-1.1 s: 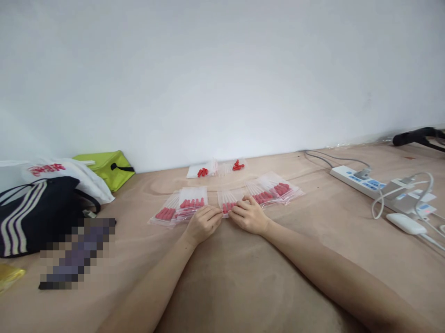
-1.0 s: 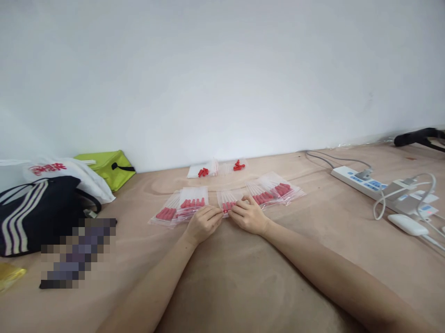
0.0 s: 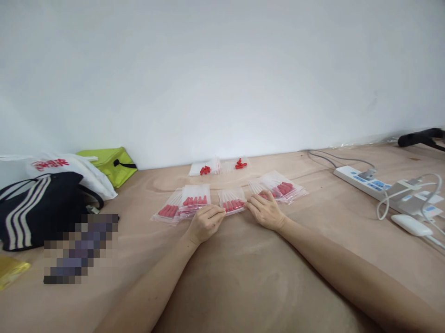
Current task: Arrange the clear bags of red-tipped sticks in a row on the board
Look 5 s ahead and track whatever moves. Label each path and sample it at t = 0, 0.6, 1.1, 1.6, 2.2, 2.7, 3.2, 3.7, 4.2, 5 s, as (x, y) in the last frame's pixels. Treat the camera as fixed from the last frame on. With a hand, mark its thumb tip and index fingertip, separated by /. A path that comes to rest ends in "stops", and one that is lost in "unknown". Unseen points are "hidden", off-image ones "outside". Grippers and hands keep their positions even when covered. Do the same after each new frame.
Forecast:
clear bag of red-tipped sticks: (232, 201) (229, 200) (222, 198) stops
clear bag of red-tipped sticks: (261, 191) (262, 193) (256, 195) (252, 196) (253, 195) (251, 194) (251, 195) (250, 196) stops
left hand: (225, 215)/(229, 216) (237, 221)/(243, 208) (239, 215)/(241, 207) (245, 217)/(247, 211) (243, 209)/(247, 207) (239, 206)/(241, 208) (243, 207)/(246, 207) (245, 209)/(248, 210) (245, 210)/(248, 212) (248, 214)/(250, 200)
right hand: (248, 207)/(246, 208) (271, 206)/(264, 196) (260, 203)/(254, 202) (272, 211)/(262, 202) (269, 201)/(265, 202) (270, 200)/(267, 203) (264, 203)/(261, 204) (259, 206)/(257, 206) (253, 207)/(252, 209) (277, 189)/(279, 183)

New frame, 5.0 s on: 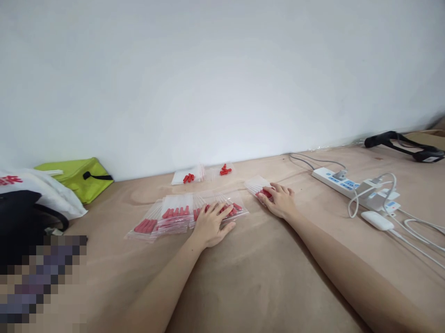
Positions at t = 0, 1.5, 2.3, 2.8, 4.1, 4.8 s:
clear bag of red-tipped sticks: (202, 207) (184, 207) (184, 207) (184, 207) hidden hidden
clear bag of red-tipped sticks: (231, 204) (185, 206) stops
clear bag of red-tipped sticks: (260, 189) (243, 201) (241, 200) (240, 201) (209, 202) (209, 202)
clear bag of red-tipped sticks: hidden (269, 192) (269, 192) (269, 192) (246, 201) (247, 200)
left hand: (233, 223)/(235, 208) (236, 215)/(240, 215) (235, 214)/(238, 214) (235, 215)/(237, 218) (245, 226)/(249, 216) (244, 218)/(246, 208)
right hand: (262, 195)/(264, 189) (256, 208)/(255, 211) (255, 208)/(255, 208) (248, 209)/(246, 213) (252, 205)/(249, 201) (260, 206)/(256, 209)

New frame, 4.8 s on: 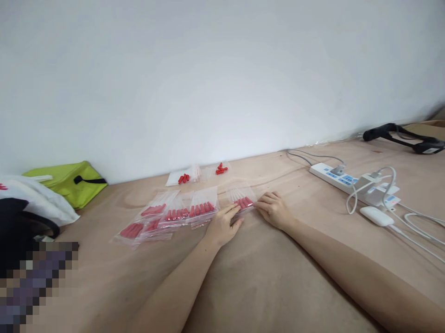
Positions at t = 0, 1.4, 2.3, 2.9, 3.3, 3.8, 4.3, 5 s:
clear bag of red-tipped sticks: (203, 204) (203, 204) (203, 204) (203, 204) (203, 204) (203, 204) (203, 204) (237, 189)
clear bag of red-tipped sticks: (243, 200) (241, 200) (238, 200) (236, 200) (239, 199) (240, 199) (246, 200) (256, 207)
left hand: (241, 218)/(243, 208) (231, 212)/(233, 213) (235, 213)/(237, 214) (240, 215)/(242, 215) (235, 211)/(236, 211) (235, 211)/(232, 215) (192, 212)/(191, 206) (181, 213)/(180, 209)
right hand: (256, 206)/(252, 208) (258, 204)/(257, 206) (254, 207)/(252, 210) (246, 212)/(243, 213) (255, 205)/(252, 207) (259, 201)/(257, 204) (246, 199)/(247, 203) (235, 194)/(241, 189)

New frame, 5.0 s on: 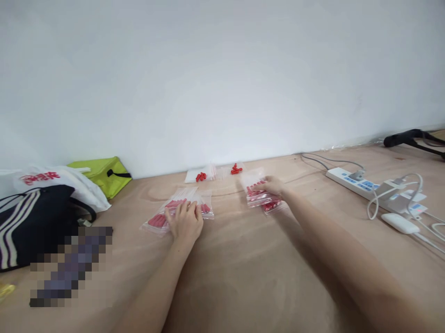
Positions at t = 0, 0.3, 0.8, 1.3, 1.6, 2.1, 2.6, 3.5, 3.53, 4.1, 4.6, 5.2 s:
clear bag of red-tipped sticks: (254, 187) (267, 191) (284, 191) (286, 189) hidden hidden hidden hidden hidden hidden hidden hidden
small stack of clear bags of red-tipped sticks: (202, 204) (201, 205) (237, 204) (256, 191) (265, 185) (288, 189) stops
clear bag of red-tipped sticks: hidden hidden (186, 199) (187, 200) (193, 201) (223, 208) (228, 207) (230, 206) (230, 206) (231, 206) (232, 206) (255, 191)
left hand: (199, 207)/(197, 203) (200, 208)/(195, 204) (246, 216)/(247, 206) (192, 212)/(194, 203) (198, 207)/(204, 201) (227, 227)/(227, 213) (228, 226)/(232, 219) (222, 222)/(226, 223) (222, 222)/(226, 223) (222, 223)/(226, 223) (221, 224)/(224, 224) (195, 208)/(192, 202)
right hand: (250, 193)/(255, 189) (265, 197)/(271, 193) (277, 187)/(285, 180) unknown

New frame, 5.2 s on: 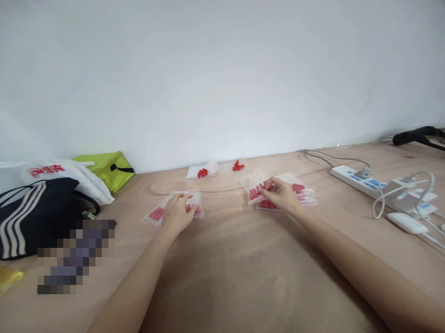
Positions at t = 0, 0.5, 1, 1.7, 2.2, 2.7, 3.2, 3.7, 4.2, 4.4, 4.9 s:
clear bag of red-tipped sticks: (256, 187) (269, 189) stops
clear bag of red-tipped sticks: (191, 204) (216, 205) (226, 201) (229, 203) (230, 202) (228, 201) (227, 203) (230, 201) (231, 202) (234, 202) (265, 176)
left hand: (196, 204)/(193, 197) (218, 216)/(218, 206) (222, 218)/(227, 210) (222, 216)/(225, 216) (217, 216)/(221, 216) (231, 219)/(236, 216) (228, 218)/(232, 218) (218, 212)/(221, 212) (221, 216)/(218, 220) (225, 221)/(223, 221) (187, 207)/(183, 204)
right hand: (261, 190)/(267, 192) (257, 198)/(258, 195) (238, 216)/(234, 212) (245, 210)/(240, 212) (246, 211)/(241, 212) (241, 214)/(236, 214) (241, 215)/(234, 215) (250, 208)/(243, 211) (241, 214)/(235, 208) (242, 213)/(231, 209) (273, 184)/(268, 181)

